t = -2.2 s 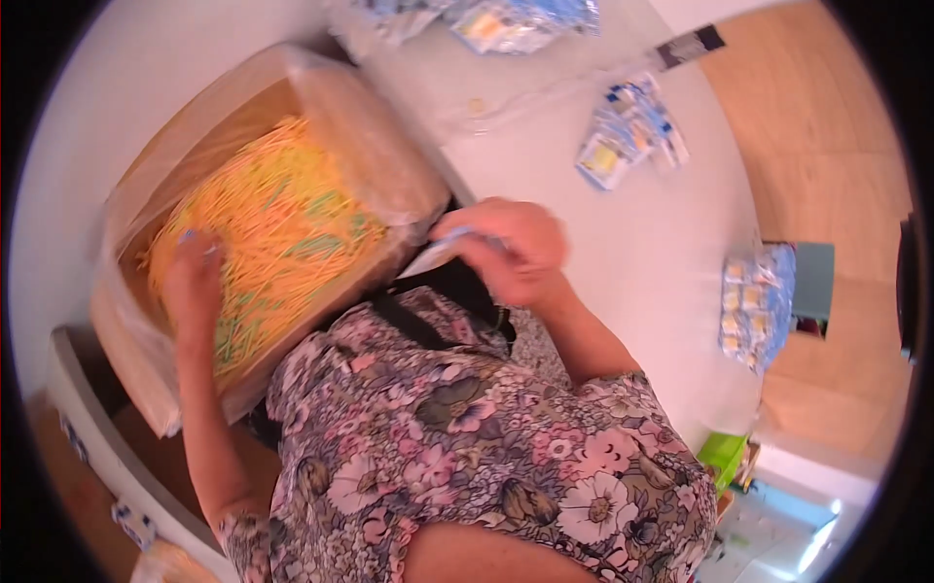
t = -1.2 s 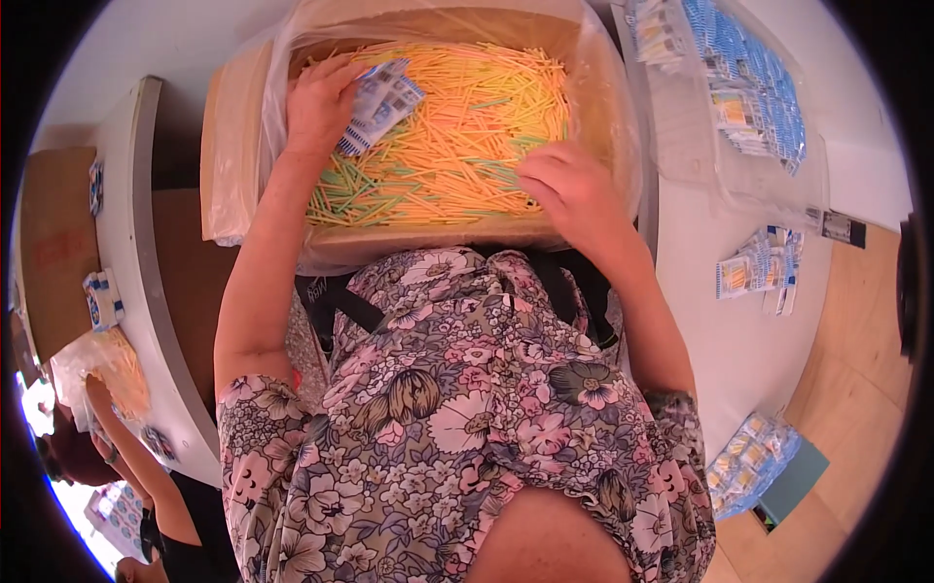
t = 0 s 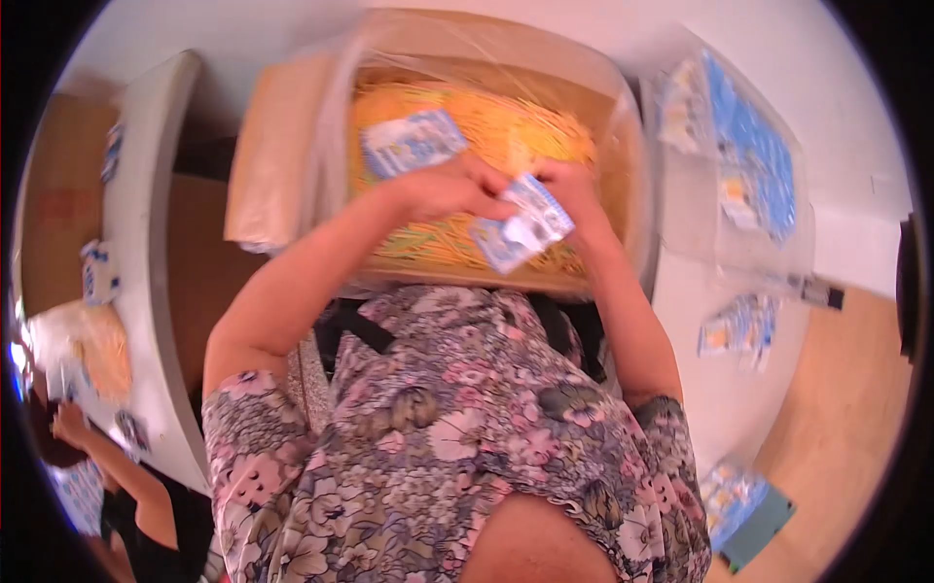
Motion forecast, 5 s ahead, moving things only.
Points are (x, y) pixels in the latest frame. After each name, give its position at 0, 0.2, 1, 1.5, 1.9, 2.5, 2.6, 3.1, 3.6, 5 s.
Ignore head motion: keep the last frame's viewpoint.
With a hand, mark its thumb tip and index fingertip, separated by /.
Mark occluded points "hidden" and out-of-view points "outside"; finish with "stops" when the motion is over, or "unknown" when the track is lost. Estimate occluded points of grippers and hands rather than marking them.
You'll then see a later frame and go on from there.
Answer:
blue and white snack packet: (521, 223) (536, 239) (521, 232) (509, 177) (519, 195) (532, 224) (527, 228) (511, 223) (505, 204) (459, 224)
bunch of yellow and orange candy sticks: (537, 169) hidden hidden hidden (505, 143) (545, 170) (552, 177) hidden hidden (475, 167)
left hand: (510, 215)/(512, 216) (525, 228)/(525, 225) (518, 220)/(510, 218) (505, 175)/(514, 175) (516, 199)/(508, 195) (520, 219)/(513, 213) (516, 225)/(508, 219) (508, 219)/(499, 219) (479, 193)/(481, 193) (454, 215)/(461, 209)
right hand: (522, 186)/(522, 189) (535, 191)/(538, 194) (513, 169)/(500, 166) (490, 223)/(507, 129) (532, 158)/(522, 133) (520, 151)/(531, 163) (543, 142)/(548, 154) (516, 209)/(510, 195) (490, 153)/(500, 159) (447, 169)/(460, 178)

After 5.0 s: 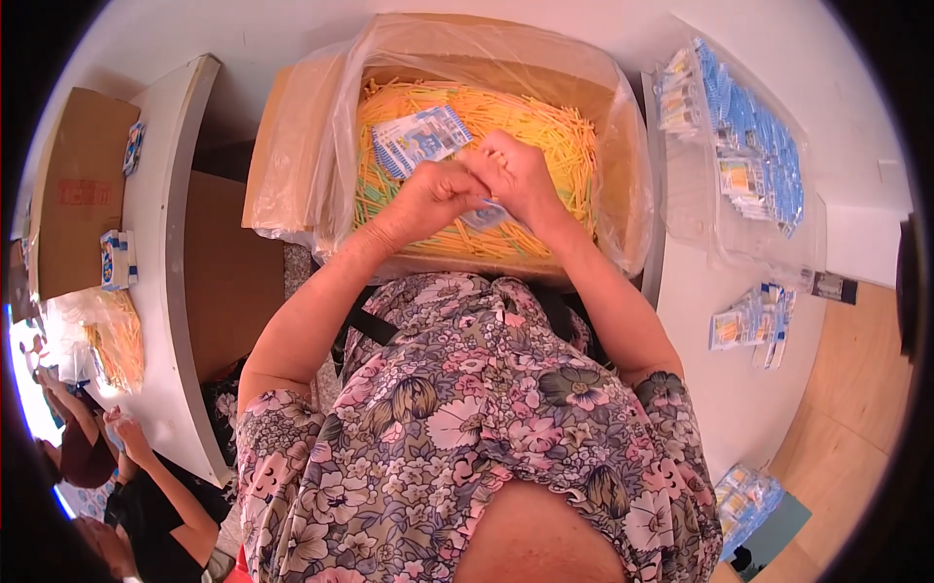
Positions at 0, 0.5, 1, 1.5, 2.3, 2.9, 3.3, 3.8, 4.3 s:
blue and white snack packet: (483, 213) (484, 187) (484, 187) (492, 198) (565, 236) (723, 318) stops
blue and white snack packet: hidden hidden hidden hidden hidden (420, 132) (418, 127) (452, 110) (483, 151)
bunch of yellow and orange candy sticks: (498, 159) (537, 231) (538, 231) (534, 181) hidden hidden hidden hidden hidden
bunch of yellow and green candy sticks: hidden hidden hidden hidden hidden hidden hidden (560, 187) (572, 163)
left hand: (478, 205)/(485, 199) (474, 182)/(487, 178) (470, 187)/(475, 186) (484, 202)/(490, 193) (452, 170)/(453, 165) (397, 138)/(394, 112) (397, 125)/(388, 112) (438, 115)/(436, 110) (465, 144)/(472, 144)
right hand: (471, 161)/(483, 170) (517, 216)/(527, 220) (521, 219)/(526, 214) (516, 151)/(530, 166) (603, 243)/(609, 229) (766, 317)/(780, 311) (565, 192)/(564, 187) (560, 191)/(565, 186) (568, 162)/(581, 169)

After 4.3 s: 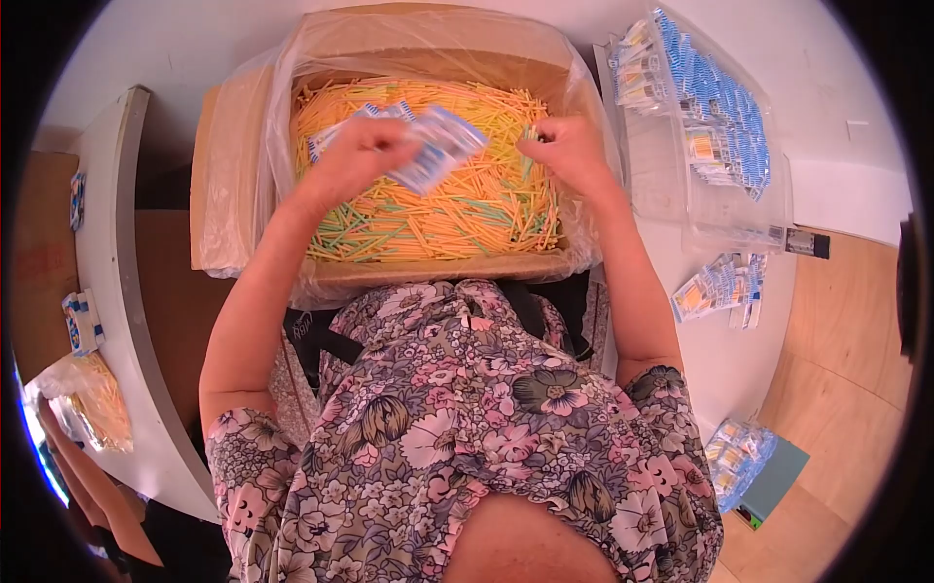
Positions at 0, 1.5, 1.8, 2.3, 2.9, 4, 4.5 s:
blue and white snack packet: (436, 149) (490, 142) (486, 141) (514, 228) (518, 204) (514, 171) (669, 290)
bunch of yellow and green candy sticks: (530, 150) hidden hidden (505, 171) (520, 164) hidden (664, 290)
left hand: (417, 144)/(424, 142) (478, 142)/(496, 142) (476, 140)/(495, 144) (500, 208)/(500, 205) (498, 193)/(499, 194) (481, 190)/(485, 183) (611, 304)/(641, 285)
right hand: (526, 149)/(540, 156) (471, 190)/(477, 132) (463, 192)/(475, 130) (479, 157)/(497, 164) (510, 147)/(523, 157) (515, 184)/(528, 169) (685, 286)/(694, 278)

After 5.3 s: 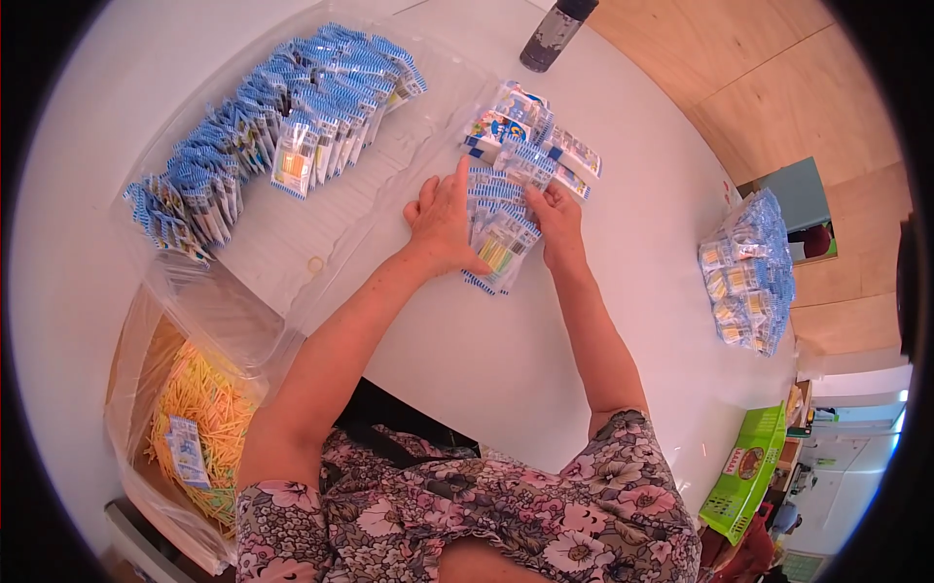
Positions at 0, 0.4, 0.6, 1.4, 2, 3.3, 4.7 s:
bunch of filled blue and white packets: (505, 208) (505, 230) (491, 263) (485, 285) (307, 143) (165, 321) (165, 321)
left hand: (481, 268)/(457, 160) (478, 281)/(470, 181) (474, 300)/(445, 206) (470, 305)/(472, 235) (311, 436)/(261, 380) (190, 433)/(176, 428) (177, 447)/(184, 437)
right hand: (530, 190)/(528, 182) (530, 211)/(521, 191) (530, 260)/(519, 225) (484, 318)/(484, 258) (308, 152)/(329, 118) (155, 218)/(129, 166) (269, 430)/(271, 420)

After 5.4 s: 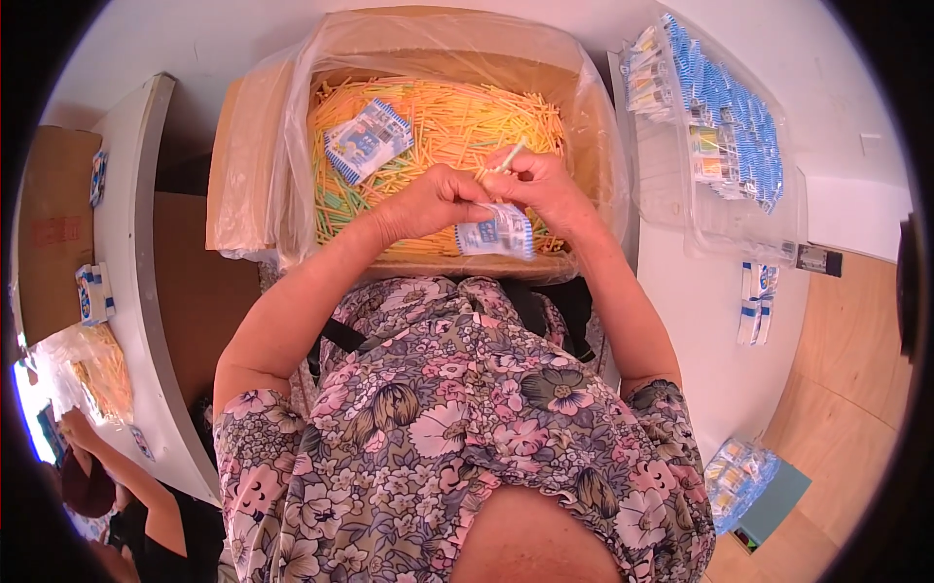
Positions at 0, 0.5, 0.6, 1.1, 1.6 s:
blue and white snack packet: (495, 232) (495, 222) (494, 221) (513, 197) (487, 147)
left hand: (486, 217)/(486, 219) (481, 206)/(485, 205) (481, 205)/(486, 203) (501, 189)/(497, 184) (471, 149)/(462, 150)
right hand: (491, 178)/(486, 182) (503, 165)/(479, 171) (490, 168)/(469, 159) (531, 139)/(539, 147) (505, 167)/(506, 167)

